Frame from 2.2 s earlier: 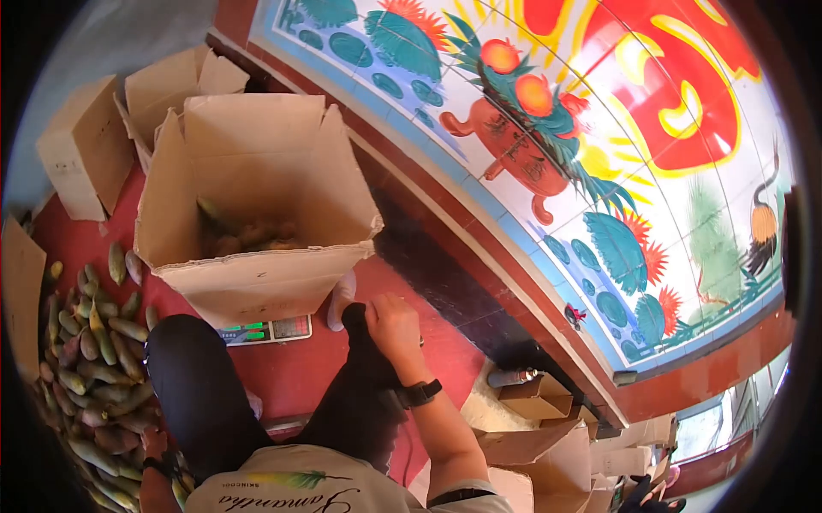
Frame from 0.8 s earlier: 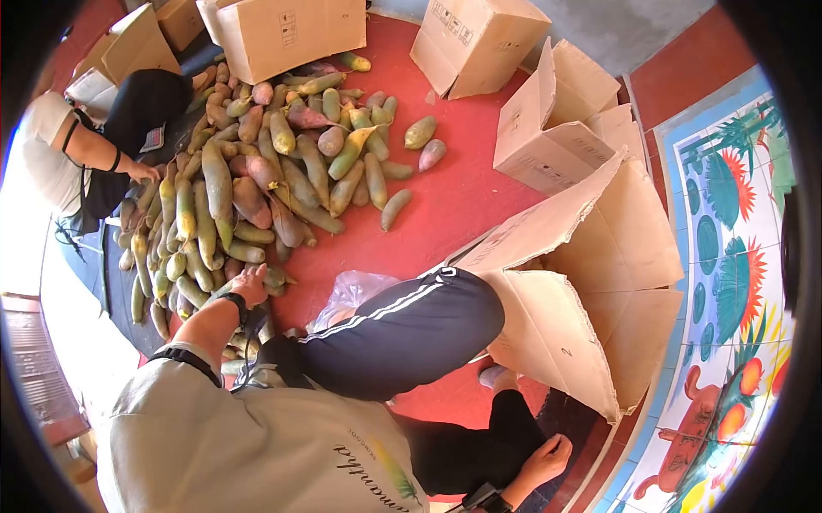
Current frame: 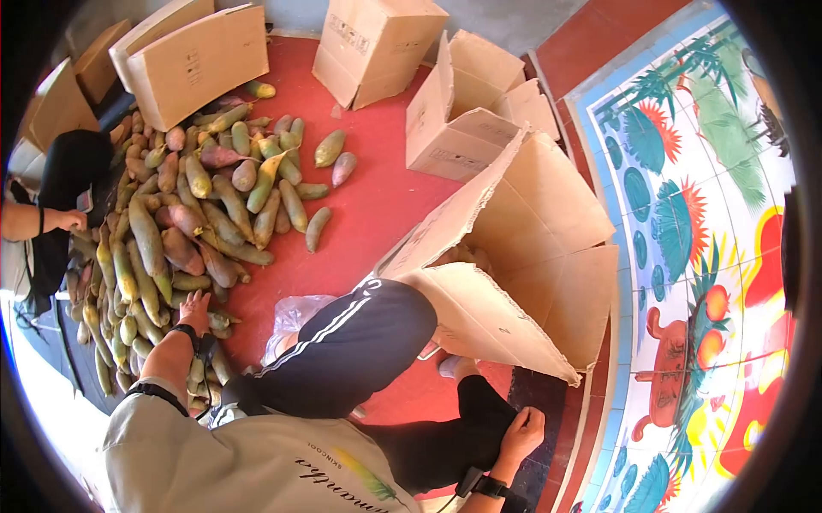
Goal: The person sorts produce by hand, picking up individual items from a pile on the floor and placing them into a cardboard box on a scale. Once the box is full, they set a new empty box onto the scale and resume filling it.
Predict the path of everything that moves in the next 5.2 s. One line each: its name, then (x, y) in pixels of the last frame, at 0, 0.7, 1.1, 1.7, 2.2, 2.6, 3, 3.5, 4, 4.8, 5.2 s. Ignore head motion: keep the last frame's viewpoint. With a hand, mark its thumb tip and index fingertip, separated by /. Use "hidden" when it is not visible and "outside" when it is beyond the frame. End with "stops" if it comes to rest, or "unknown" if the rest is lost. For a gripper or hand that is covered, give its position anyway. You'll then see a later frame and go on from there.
curved green radish with yellow tip: hidden hidden (250, 250) (442, 132) (551, 278) hidden hidden hidden hidden hidden hidden
left hand: (202, 322)/(207, 293) (195, 299)/(198, 283) (240, 251)/(242, 232) (369, 138)/(373, 93) (534, 263)/(555, 236) (438, 239)/(464, 213) (266, 253)/(270, 242) (230, 337)/(234, 327) (226, 345)/(235, 323) (204, 330)/(206, 319) (191, 318)/(192, 294)

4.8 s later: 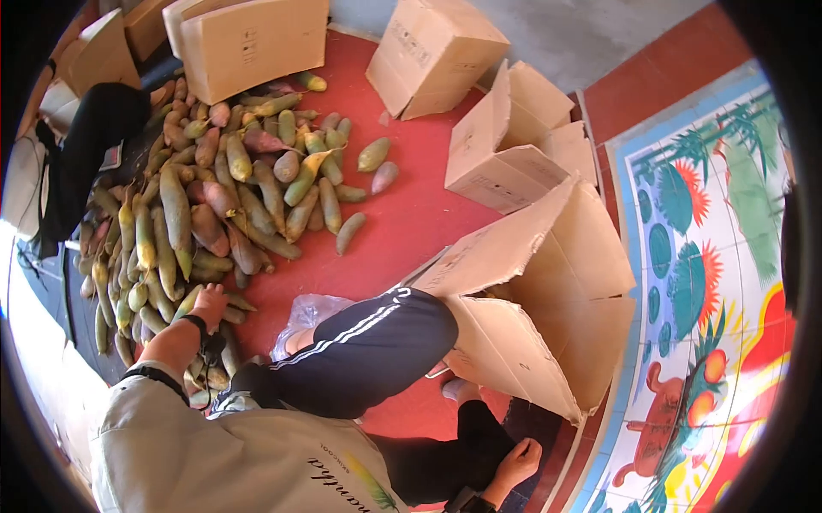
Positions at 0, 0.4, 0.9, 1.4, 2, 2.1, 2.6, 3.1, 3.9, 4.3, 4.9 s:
left hand: (218, 312)/(222, 301) (206, 298)/(212, 274) (239, 301)/(243, 294) (274, 266)/(276, 265) (369, 223)/(380, 208) (381, 227)/(394, 213) (420, 247)/(432, 231) (426, 244)/(440, 226) (434, 252)/(449, 235) (490, 245)/(497, 227) (549, 231)/(524, 218)
right hand: (528, 441)/(528, 441) (530, 440)/(530, 441) (521, 477)/(520, 476) (470, 504)/(467, 504) outside outside outside outside outside (487, 480)/(485, 481) (605, 368)/(590, 371)

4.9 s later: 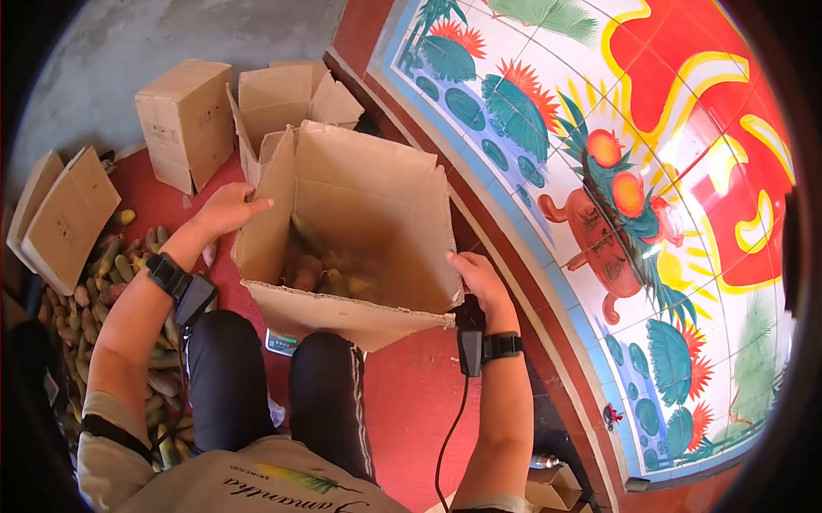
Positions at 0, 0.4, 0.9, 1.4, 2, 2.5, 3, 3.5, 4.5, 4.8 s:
large open cardboard box marked 2: (349, 237) (349, 240) (352, 243) (353, 246) (351, 245) (356, 248) (384, 261) (490, 344) (511, 460) (512, 455)
left hand: (267, 197)/(251, 204) (260, 210)/(250, 212) (249, 200)/(248, 205) (247, 196)/(244, 201) (242, 197)/(241, 203) (246, 206)/(246, 213) (264, 219)/(260, 225) (394, 256)/(379, 259) (459, 364)/(455, 366) (361, 307)/(360, 306)
right hand: (452, 251)/(448, 263) (430, 261)/(440, 272) (438, 260)/(439, 266) (435, 265)/(435, 267) (439, 269)/(435, 269) (439, 272)/(437, 277) (459, 312)/(457, 317) (520, 420)/(510, 427) (537, 512)/outside (551, 501)/(552, 505)

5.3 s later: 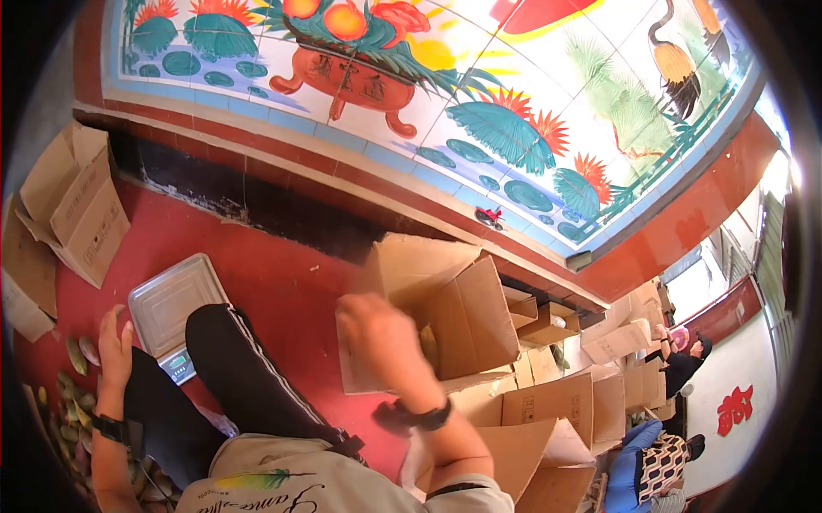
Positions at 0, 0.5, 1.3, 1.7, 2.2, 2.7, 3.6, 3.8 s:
large open cardboard box marked 2: (430, 314) (426, 315) (459, 336) (467, 342) (463, 341) (463, 337) (440, 338) (440, 338)
left hand: (123, 322)/(117, 305) (122, 326)/(116, 312) (126, 323)/(123, 310) (129, 322)/(124, 309) (124, 325)/(119, 311) (126, 328)/(120, 314) (132, 325)/(122, 312) (119, 337)/(109, 325)
right hand: (348, 316)/(350, 303) (340, 352)/(342, 349) (434, 410)/(434, 408) (386, 422)/(390, 418) (377, 389)/(378, 389) (395, 387)/(394, 386) (375, 368)/(377, 363) (344, 344)/(346, 341)

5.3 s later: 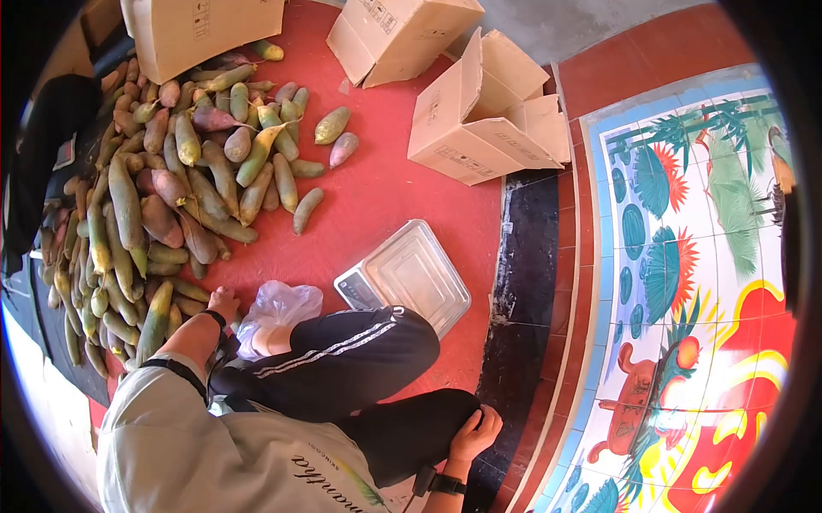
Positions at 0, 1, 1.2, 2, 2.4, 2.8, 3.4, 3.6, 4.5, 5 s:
left hand: (230, 316)/(233, 306) (215, 333)/(218, 316) (221, 342)/(226, 326) (211, 319)/(211, 313) (185, 226)/(185, 205) (176, 227)/(170, 196) (208, 262)/(206, 240) (216, 259)/(216, 246) (232, 278)/(235, 270) (214, 316)/(213, 307)

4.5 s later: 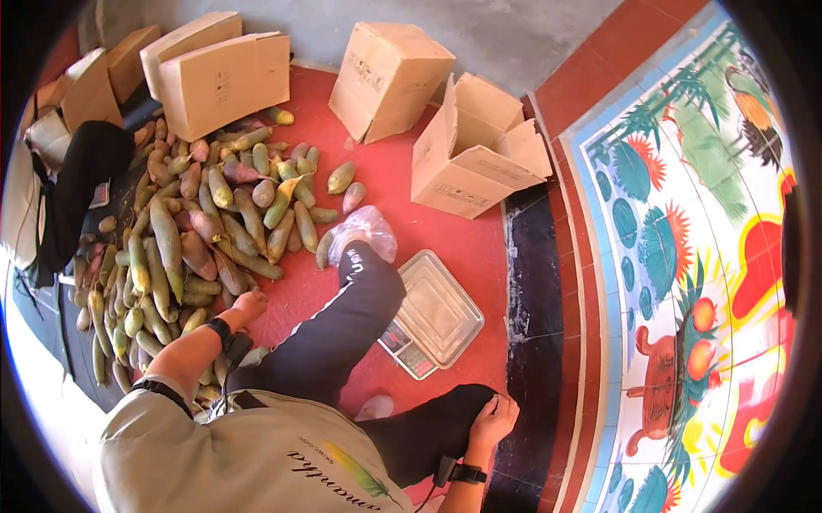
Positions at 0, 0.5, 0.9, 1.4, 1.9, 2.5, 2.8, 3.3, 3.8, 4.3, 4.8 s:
empty printed cardboard box with open flaps: (475, 147) (475, 147) (475, 147) (475, 147) (475, 147) (475, 147) (475, 147) (475, 147) (477, 151) (465, 172) (456, 171)
left hand: (261, 309)/(263, 303) (244, 341)/(243, 334) (263, 365)/(275, 350) (258, 367)/(261, 361) (241, 324)/(238, 311) (229, 292)/(227, 282) (303, 240)/(307, 227) (440, 180)/(453, 163) (471, 164)/(482, 152) (457, 170)/(457, 168) (461, 156)/(455, 151)

